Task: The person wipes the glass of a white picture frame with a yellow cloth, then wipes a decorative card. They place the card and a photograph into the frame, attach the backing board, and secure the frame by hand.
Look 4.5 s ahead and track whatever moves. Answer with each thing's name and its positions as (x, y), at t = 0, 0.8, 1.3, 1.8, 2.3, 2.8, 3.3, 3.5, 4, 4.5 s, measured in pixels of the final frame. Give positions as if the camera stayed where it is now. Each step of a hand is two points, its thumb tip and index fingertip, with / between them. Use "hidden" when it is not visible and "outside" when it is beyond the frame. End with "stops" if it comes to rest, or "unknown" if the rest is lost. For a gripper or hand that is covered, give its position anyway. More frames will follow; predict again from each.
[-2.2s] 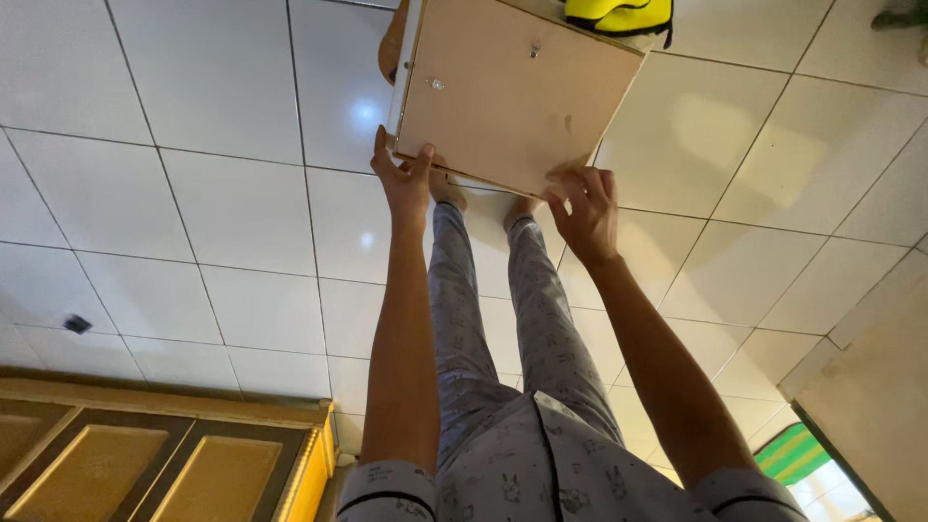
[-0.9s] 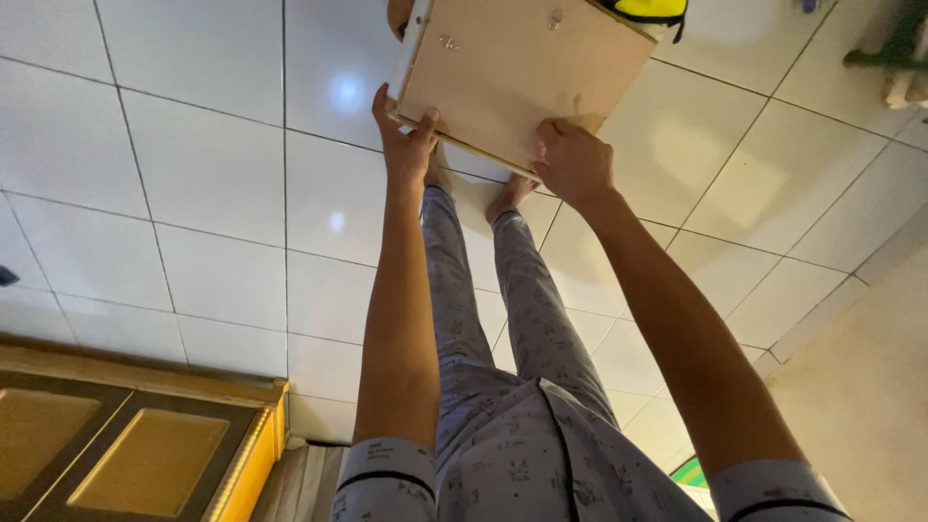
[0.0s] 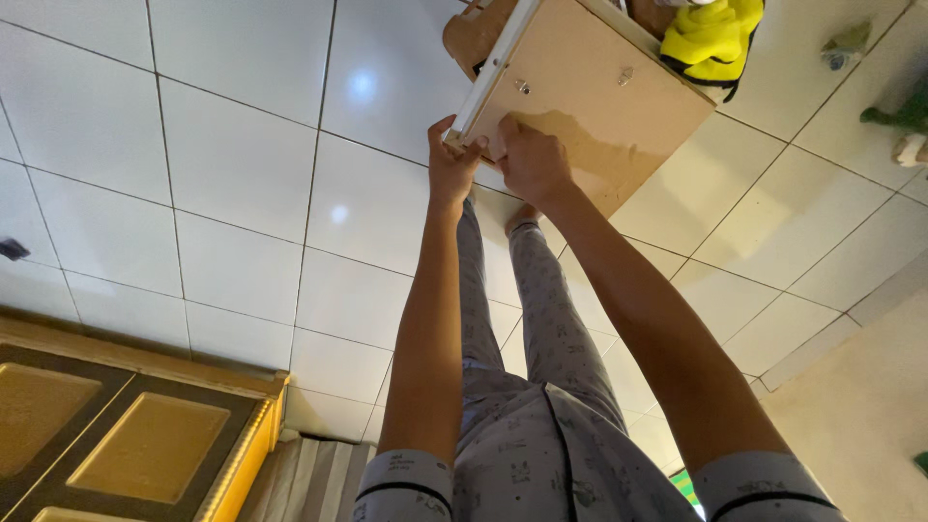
white picture frame with brown backing board: (580, 96) (580, 111) (593, 122) (590, 129) (576, 132) (598, 118) (603, 119) (597, 120) stops
left hand: (484, 138)/(456, 121) (490, 156)/(459, 138) (502, 142)/(480, 125) (502, 144)/(479, 128) (491, 139)/(462, 106) (527, 103)/(480, 60) (622, 118)/(649, 58) (616, 124)/(635, 74) (610, 126)/(631, 74) (610, 136)/(631, 75)
right hand: (500, 163)/(509, 134) (553, 114)/(554, 111) (518, 102)/(541, 102) (524, 104)/(538, 103) (633, 124)/(644, 113) (680, 122)/(698, 94) (675, 131)/(702, 95) (665, 138)/(694, 108) (669, 142)/(690, 107) (683, 137)/(712, 110)

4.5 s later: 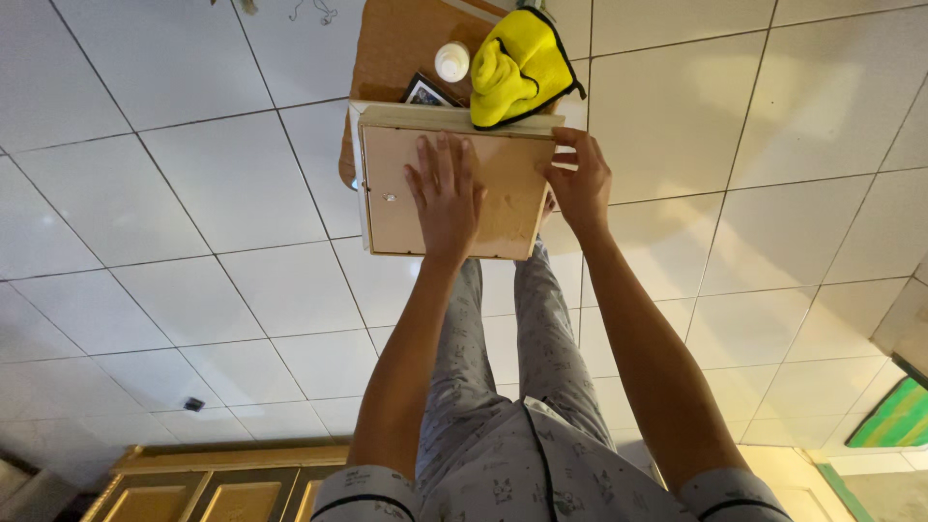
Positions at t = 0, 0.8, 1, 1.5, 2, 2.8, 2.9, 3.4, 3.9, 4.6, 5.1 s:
white picture frame with brown backing board: (455, 183) (452, 180) (453, 177) (437, 176) (435, 175) (440, 212) (434, 223) (489, 375) outside outside outside
left hand: (485, 186)/(463, 140) (501, 192)/(462, 135) (511, 195)/(461, 134) (514, 177)/(442, 128) (406, 159)/(335, 150) (354, 210)/(338, 206) (355, 223)/(333, 216) (529, 442)/(407, 393) outside outside outside
right hand: (544, 163)/(557, 132) (549, 143)/(548, 127) (547, 141)/(549, 127) (529, 164)/(536, 123) (518, 188)/(546, 146) (522, 255)/(548, 213) (522, 271)/(555, 223) (589, 378)/(639, 321) (672, 499)/(758, 465) outside outside

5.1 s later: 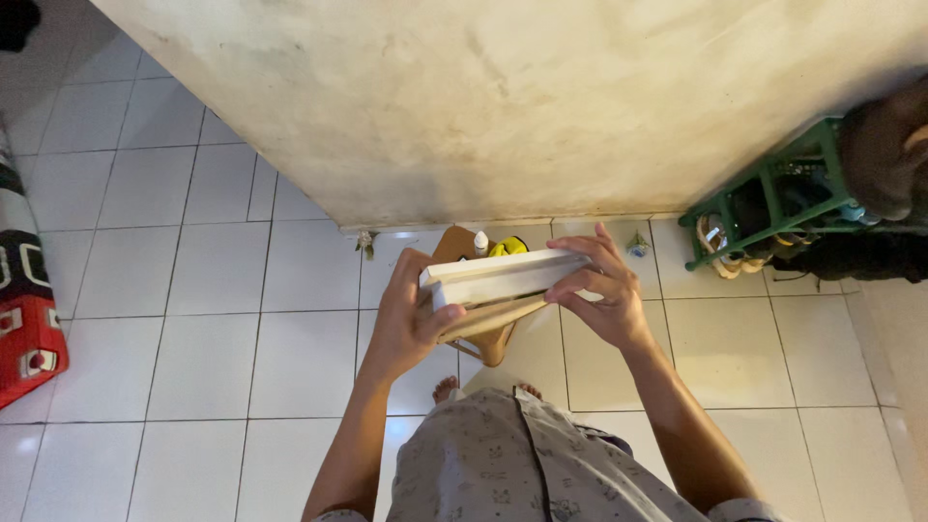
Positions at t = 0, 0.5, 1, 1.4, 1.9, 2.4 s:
white picture frame with brown backing board: (496, 294) (486, 306) (491, 300) (496, 298) (485, 319) (482, 332)
left hand: (465, 302)/(446, 272) (448, 282)/(437, 266) (474, 306)/(444, 285) (490, 324)/(452, 296) (506, 331)/(465, 305) (510, 326)/(472, 301)
right hand: (546, 299)/(554, 291) (539, 309)/(549, 293) (542, 310)/(548, 303) (547, 294)/(552, 284) (534, 318)/(543, 290) (547, 311)/(542, 296)

